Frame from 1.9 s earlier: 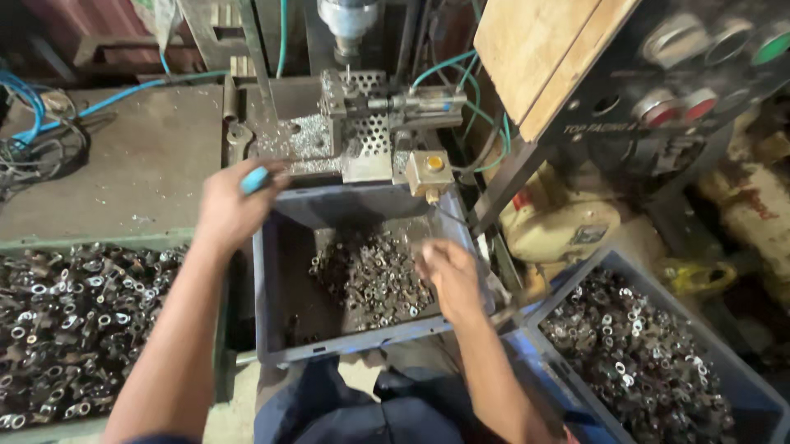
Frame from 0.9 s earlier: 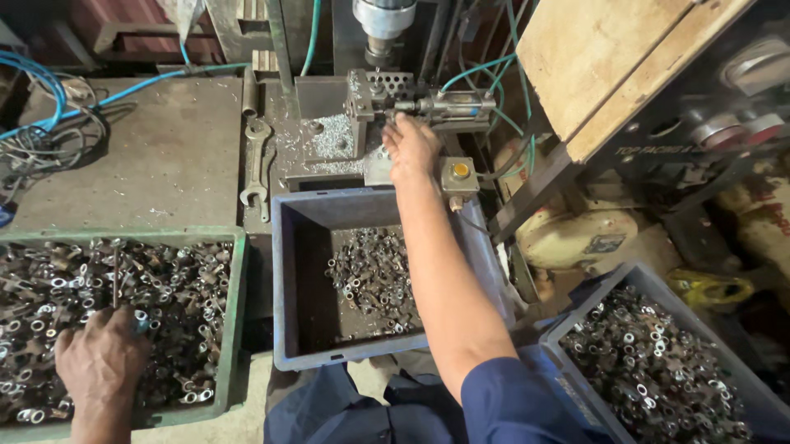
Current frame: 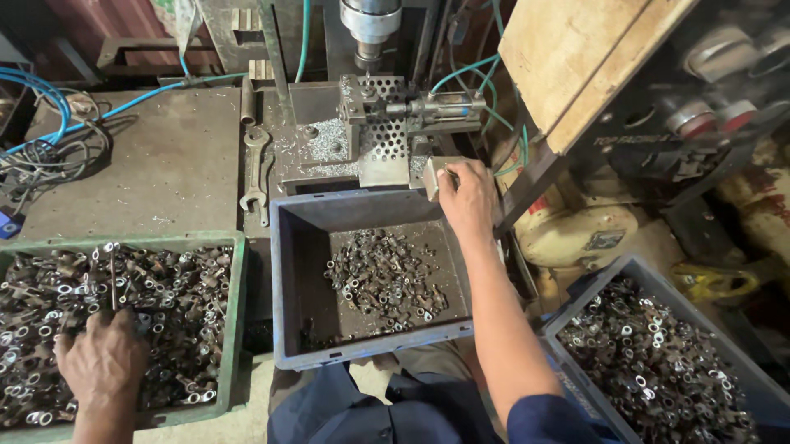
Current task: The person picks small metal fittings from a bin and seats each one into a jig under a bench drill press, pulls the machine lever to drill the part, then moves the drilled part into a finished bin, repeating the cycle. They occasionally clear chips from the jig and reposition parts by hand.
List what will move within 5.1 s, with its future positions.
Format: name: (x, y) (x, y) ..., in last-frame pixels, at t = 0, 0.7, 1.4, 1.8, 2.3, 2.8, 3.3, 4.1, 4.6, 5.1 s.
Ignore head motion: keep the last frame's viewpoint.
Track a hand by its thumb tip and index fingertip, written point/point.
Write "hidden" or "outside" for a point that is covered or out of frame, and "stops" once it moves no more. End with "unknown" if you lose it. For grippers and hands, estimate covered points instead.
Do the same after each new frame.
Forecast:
blue-handled rod tool: (116, 298) (107, 302) (336, 283) (363, 290) (334, 285) (331, 284) (331, 283) (353, 123) (376, 121) (373, 119)
small metal eye fitting: hidden hidden (353, 305) (377, 316) (462, 267) (487, 249) (485, 250) (480, 255) stops
left hand: (130, 332)/(132, 318) (137, 331)/(128, 324) (351, 320)/(346, 302) (353, 349)/(366, 300) (332, 323)/(340, 288) (329, 320)/(334, 286) (328, 322)/(332, 282) (342, 132)/(349, 123) (358, 125)/(353, 121) (357, 121)/(353, 120)
right hand: (447, 173)/(454, 169) (441, 290)/(446, 268) (368, 306)/(357, 295) (382, 307)/(368, 294) (466, 266)/(466, 252) (491, 262)/(497, 252) (490, 264)/(494, 255) (482, 267)/(486, 258) stops

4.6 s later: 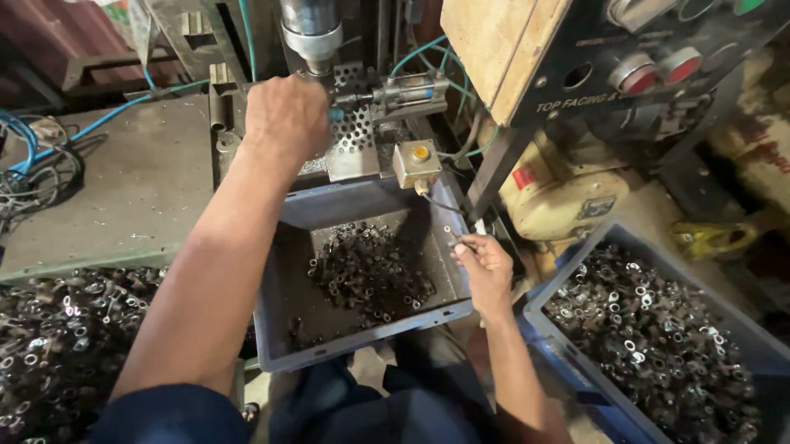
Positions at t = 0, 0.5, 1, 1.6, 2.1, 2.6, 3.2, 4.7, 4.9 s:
blue-handled rod tool: (328, 113) (326, 112) (280, 233) (293, 243) (294, 240) (293, 241) (285, 240) (158, 284) (162, 282)
small metal eye fitting: (454, 236) (450, 235) (427, 223) (336, 109) (337, 107) (323, 100) stops
left hand: (309, 120)/(305, 116) (309, 115)/(306, 115) (290, 241)/(288, 224) (291, 272)/(296, 247) (289, 269)/(296, 243) (290, 268)/(296, 243) (284, 270)/(288, 244) (197, 303)/(183, 293) (200, 301)/(189, 293)
right hand: (458, 249)/(460, 238) (458, 249)/(461, 239) (441, 228)/(440, 220) (350, 105)/(353, 105) (351, 102)/(353, 103) (348, 123)/(349, 107) (397, 171)/(399, 142) (563, 247)/(547, 240) (450, 304)/(439, 291)

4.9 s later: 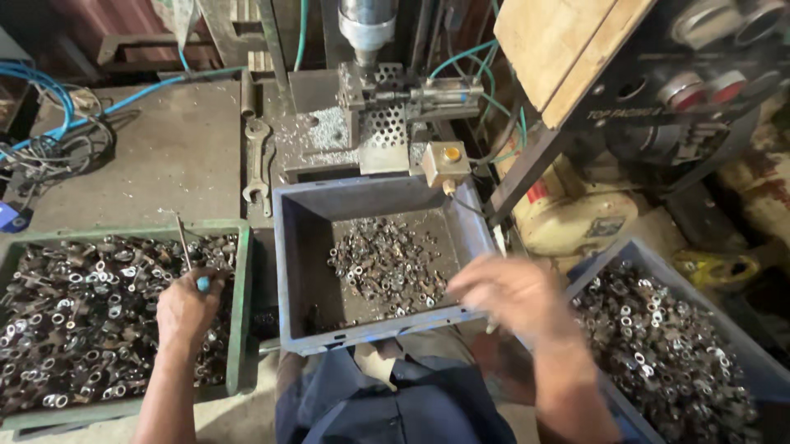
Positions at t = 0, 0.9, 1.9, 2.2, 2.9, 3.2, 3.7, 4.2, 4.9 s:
blue-handled rod tool: (188, 257) (306, 253) (320, 255) (302, 194) (366, 99) (351, 96) (323, 245) (321, 236) (310, 226)
small metal eye fitting: hidden (346, 283) (474, 240) (481, 245) (474, 244) (474, 244) (415, 175) (373, 100) (367, 95)
left hand: (222, 279)/(212, 270) (336, 290)/(327, 271) (321, 283)/(317, 255) (318, 195)/(313, 186) (348, 103)/(343, 101) (351, 114)/(352, 105) (319, 252)/(321, 239) (319, 256)/(322, 234) (309, 250)/(311, 224)
right hand: (476, 301)/(466, 288) (371, 297)/(361, 274) (474, 249)/(475, 229) (475, 255)/(485, 240) (475, 261)/(477, 254) (475, 262)/(477, 254) (427, 181)/(424, 172) (378, 102)/(380, 102) (435, 162)/(446, 136)

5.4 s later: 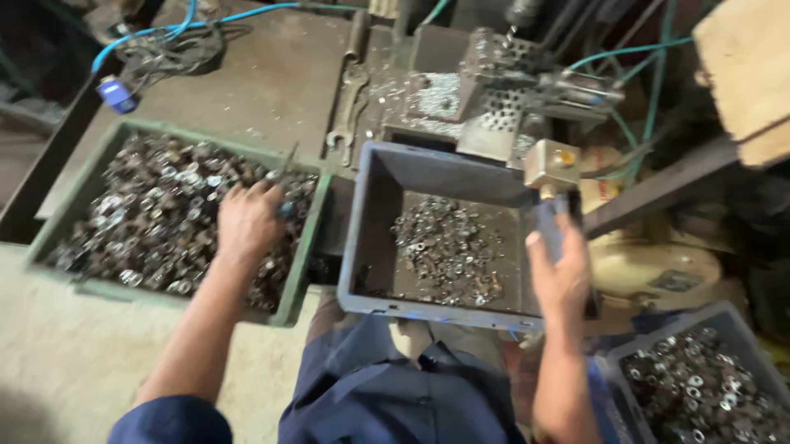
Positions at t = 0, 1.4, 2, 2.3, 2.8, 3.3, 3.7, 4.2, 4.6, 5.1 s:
blue-handled rod tool: (283, 179) (308, 206) (441, 250) (400, 217) (388, 243) (376, 233) (419, 123) (499, 82) (484, 74) (186, 184)
small metal eye fitting: hidden (338, 230) (489, 255) (577, 260) (578, 260) (585, 263) (573, 266) (568, 265) (567, 263) (528, 176)
left hand: (272, 210)/(284, 186) (329, 239)/(322, 234) (419, 294)/(436, 267) (401, 243)/(406, 233) (386, 273)/(393, 261) (379, 252)/(371, 232) (433, 130)/(428, 118) (481, 82)/(472, 80) (479, 92)/(479, 85) (191, 192)/(196, 179)
right hand: (535, 235)/(560, 213) (450, 284)/(447, 264) (490, 270)/(485, 254) (561, 271)/(576, 258) (567, 278)/(581, 264) (586, 276)/(590, 269) (573, 279)/(579, 271) (565, 281)/(567, 272) (564, 278)/(567, 270) (537, 190)/(532, 180)

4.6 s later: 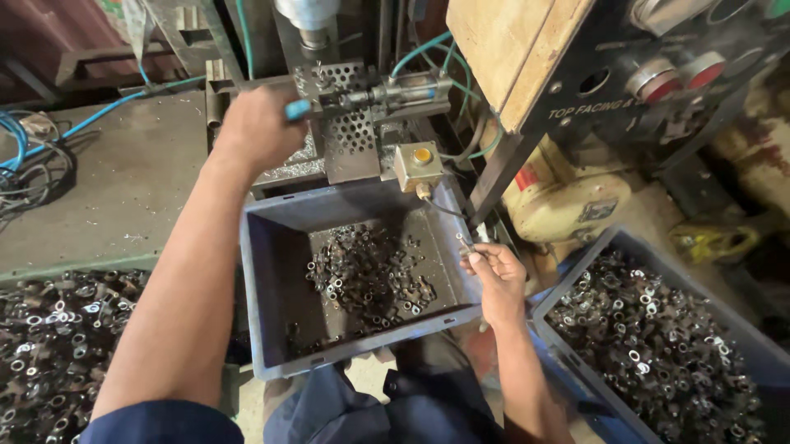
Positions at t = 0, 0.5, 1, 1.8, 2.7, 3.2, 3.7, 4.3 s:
blue-handled rod tool: (306, 107) (55, 323) (30, 330) (29, 331) (117, 328) (361, 284) (307, 281) (301, 283)
small metal eye fitting: (465, 245) (390, 184) (347, 108) (343, 107) (330, 100) stops
small metal eye fitting: hidden hidden hidden hidden hidden (359, 294) (442, 259) (475, 238)
left hand: (308, 126)/(308, 118) (63, 329)/(66, 313) (74, 347)/(57, 334) (66, 351)/(54, 345) (144, 340)/(135, 327) (346, 340)/(356, 290) (309, 322)/(302, 281) (307, 310)/(300, 283)
right hand: (474, 257)/(474, 249) (408, 192)/(401, 183) (358, 103)/(359, 102) (353, 102)/(355, 100) (409, 175)/(425, 155) (353, 308)/(345, 285) (457, 248)/(451, 250) (482, 249)/(486, 242)

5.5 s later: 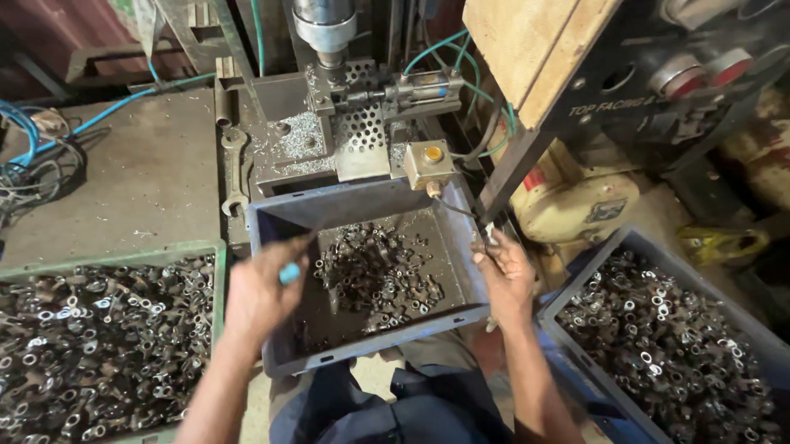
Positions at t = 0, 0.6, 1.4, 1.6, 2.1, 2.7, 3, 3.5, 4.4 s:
blue-handled rod tool: (299, 254) (330, 105) (337, 110) (338, 111) (335, 102) (64, 337) (37, 359) (38, 354) (31, 361)
small metal eye fitting: (479, 245) (481, 243) (476, 247) (475, 247) (475, 247) (400, 186) (356, 123) (351, 104) (339, 100)
left hand: (305, 259)/(303, 243) (311, 100)/(316, 107) (317, 102)/(316, 110) (316, 106)/(314, 111) (320, 119)/(325, 106) (87, 341)/(76, 322) (77, 355)/(62, 346) (92, 355)/(82, 341) (81, 378)/(80, 372)
right hand: (479, 258)/(489, 235) (482, 257)/(487, 246) (480, 261)/(482, 253) (480, 261)/(482, 252) (480, 262)/(482, 253) (419, 200)/(414, 187) (371, 128)/(373, 124) (362, 106)/(362, 100) (413, 177)/(433, 156)

